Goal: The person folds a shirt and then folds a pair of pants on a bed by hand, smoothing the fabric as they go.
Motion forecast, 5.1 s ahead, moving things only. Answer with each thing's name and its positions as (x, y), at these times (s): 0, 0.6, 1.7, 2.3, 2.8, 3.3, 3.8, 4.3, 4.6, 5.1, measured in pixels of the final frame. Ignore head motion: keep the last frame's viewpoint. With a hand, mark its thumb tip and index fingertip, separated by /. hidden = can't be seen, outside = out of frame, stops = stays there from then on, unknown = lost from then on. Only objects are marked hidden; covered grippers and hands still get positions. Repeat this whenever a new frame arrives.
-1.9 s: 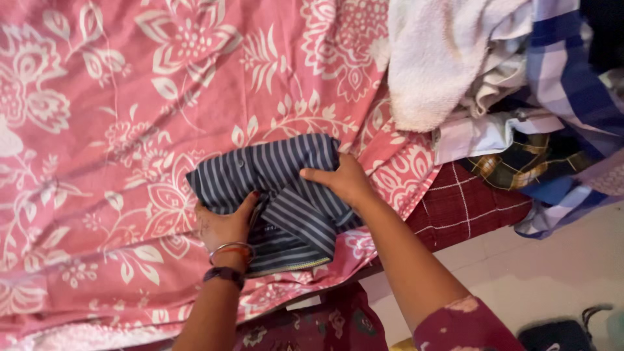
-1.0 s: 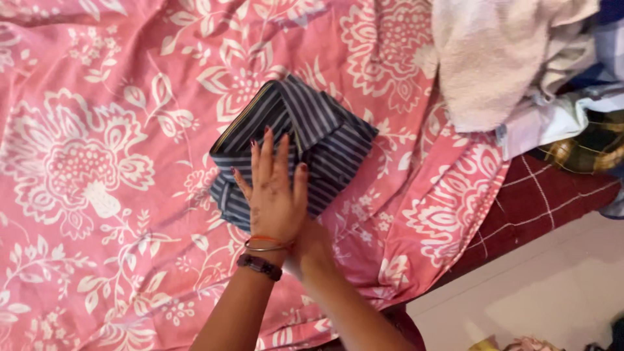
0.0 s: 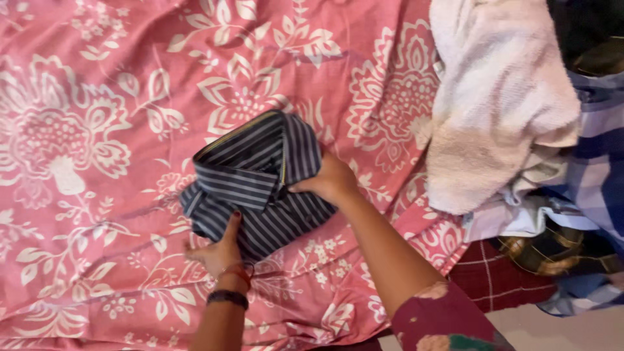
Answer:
blue striped collared shirt: (261, 187) (38, 218) (14, 241) outside outside hidden hidden hidden hidden hidden
left hand: (242, 213)/(192, 230) outside (12, 257)/outside outside unknown
right hand: (293, 192)/(303, 151) (74, 240)/(85, 228) (63, 248)/(55, 205) outside unknown

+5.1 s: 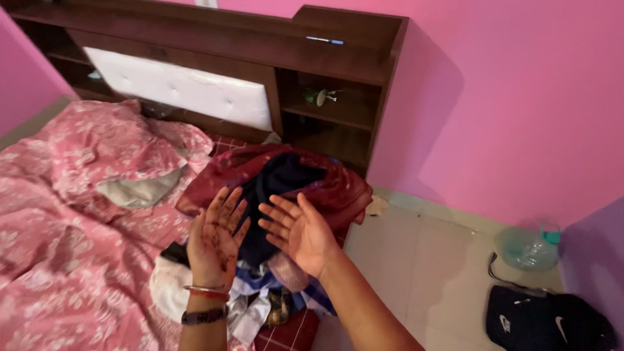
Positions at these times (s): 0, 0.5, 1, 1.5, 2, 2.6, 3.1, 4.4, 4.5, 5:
dark navy pants: (273, 190) (273, 190) (267, 201) (281, 175) (234, 139) (135, 242) (160, 255) (282, 326) (276, 342) outside
left hand: (200, 213)/(226, 188) (282, 189)/(285, 188) (271, 197)/(278, 197) (280, 175)/(258, 168) (213, 132)/(201, 127) (213, 228)/(177, 228) (166, 251)/(174, 232) (260, 308)/(252, 333) outside outside
right hand: (301, 195)/(271, 198) (294, 172)/(285, 171) (286, 184)/(285, 172) (270, 152)/(272, 152) (257, 153)/(266, 108) (158, 213)/(153, 193) (235, 256)/(209, 212) (197, 303)/(189, 300) (181, 345)/(157, 338) outside

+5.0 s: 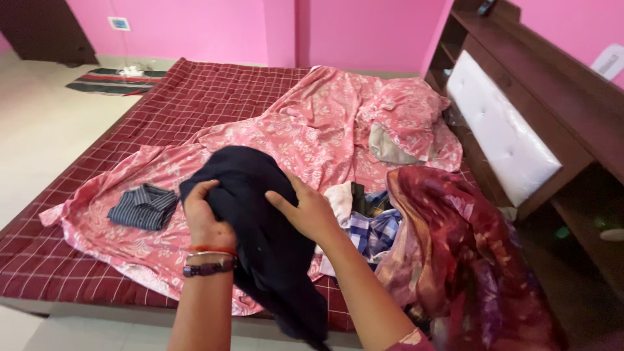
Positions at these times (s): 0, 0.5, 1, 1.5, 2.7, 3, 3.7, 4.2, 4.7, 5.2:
dark navy pants: (261, 229) (237, 210) (231, 172) (221, 180) (211, 176) (209, 167) (220, 163) (223, 157) (237, 120) (246, 66)
left hand: (216, 180)/(223, 174) (195, 140)/(214, 139) (233, 127)/(245, 133) (220, 124)/(230, 125) (219, 133)/(213, 140) (200, 105)/(206, 117) (200, 116)/(204, 115) (210, 127)/(191, 106) (211, 67)/(208, 42) (211, 14)/(218, 8)
right hand: (271, 200)/(288, 171) (277, 167)/(282, 164) (247, 103)/(244, 98) (217, 141)/(227, 117) (216, 124)/(238, 102) (228, 130)/(232, 128) (231, 128)/(238, 122) (229, 132)/(235, 113) (247, 38)/(249, 53) outside

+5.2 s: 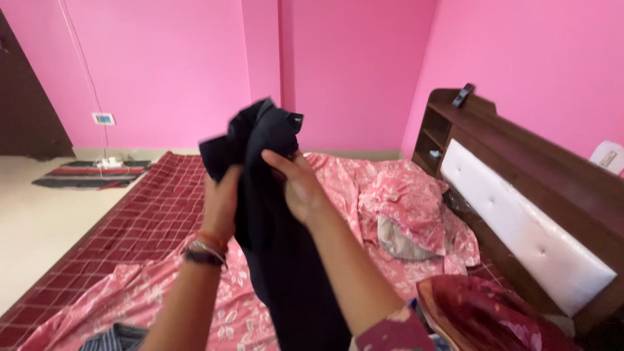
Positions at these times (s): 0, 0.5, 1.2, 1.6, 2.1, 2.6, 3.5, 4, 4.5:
dark navy pants: (283, 224) (279, 261) (275, 257) (253, 228) (236, 226) (241, 254) (240, 259) (259, 272) (259, 299)
left hand: (240, 167)/(246, 157) (241, 218)/(260, 228) (230, 205)/(238, 198) (195, 150)/(219, 154) (189, 130)/(206, 133) (198, 205)/(215, 200) (187, 167)/(205, 172) (204, 212)/(223, 211) (209, 228)/(216, 227)
right hand: (263, 158)/(266, 135) (288, 222)/(301, 205) (279, 216)/(302, 177) (259, 168)/(276, 145) (274, 163)/(289, 140) (275, 161)/(298, 135) (289, 201)/(307, 169) (323, 203)/(321, 179) (318, 239)/(332, 211)

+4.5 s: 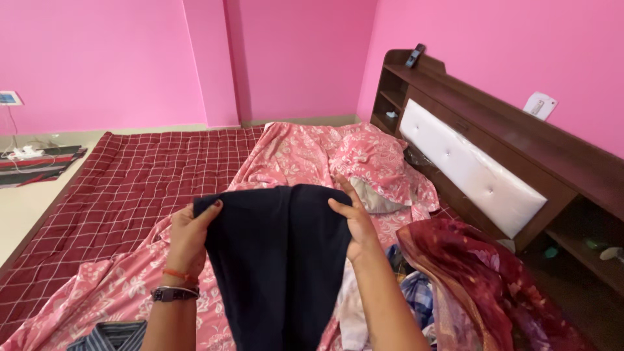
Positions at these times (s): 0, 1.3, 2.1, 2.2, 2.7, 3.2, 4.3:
dark navy pants: (281, 263) (257, 292) (247, 286) (244, 284) (225, 288) (250, 279) (253, 283)
left hand: (217, 205)/(223, 204) (197, 227)/(205, 232) (207, 232)/(197, 193) (199, 228)/(195, 199) (176, 216)/(180, 209) (179, 220)/(176, 217) (197, 210)/(195, 231)
right hand: (328, 201)/(335, 174) (312, 224)/(302, 229) (289, 225)/(292, 193) (287, 225)/(293, 190) (289, 216)/(297, 204) (290, 199)/(296, 191) (303, 208)/(304, 205)

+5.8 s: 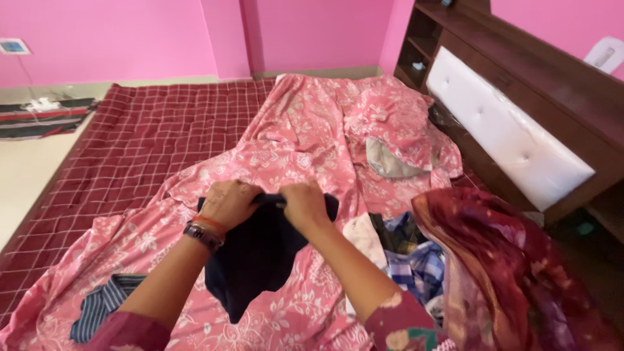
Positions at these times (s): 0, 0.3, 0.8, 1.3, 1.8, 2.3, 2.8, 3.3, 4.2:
dark navy pants: (255, 249) (269, 252) (250, 225) (230, 281) (238, 305) (242, 311) (247, 308) stops
left hand: (258, 200)/(258, 197) (241, 221)/(238, 212) (223, 168)/(224, 164) (201, 317)/(208, 309) outside (214, 323)/(193, 317) (213, 326)/(203, 331) outside/(244, 327) outside
right hand: (280, 200)/(284, 200) (277, 213)/(281, 204) (269, 160)/(263, 162) (250, 309)/(247, 311) (265, 333)/(256, 333) (265, 305)/(266, 300) (275, 299)/(272, 298) (258, 337)/(265, 314) outside/(264, 339)

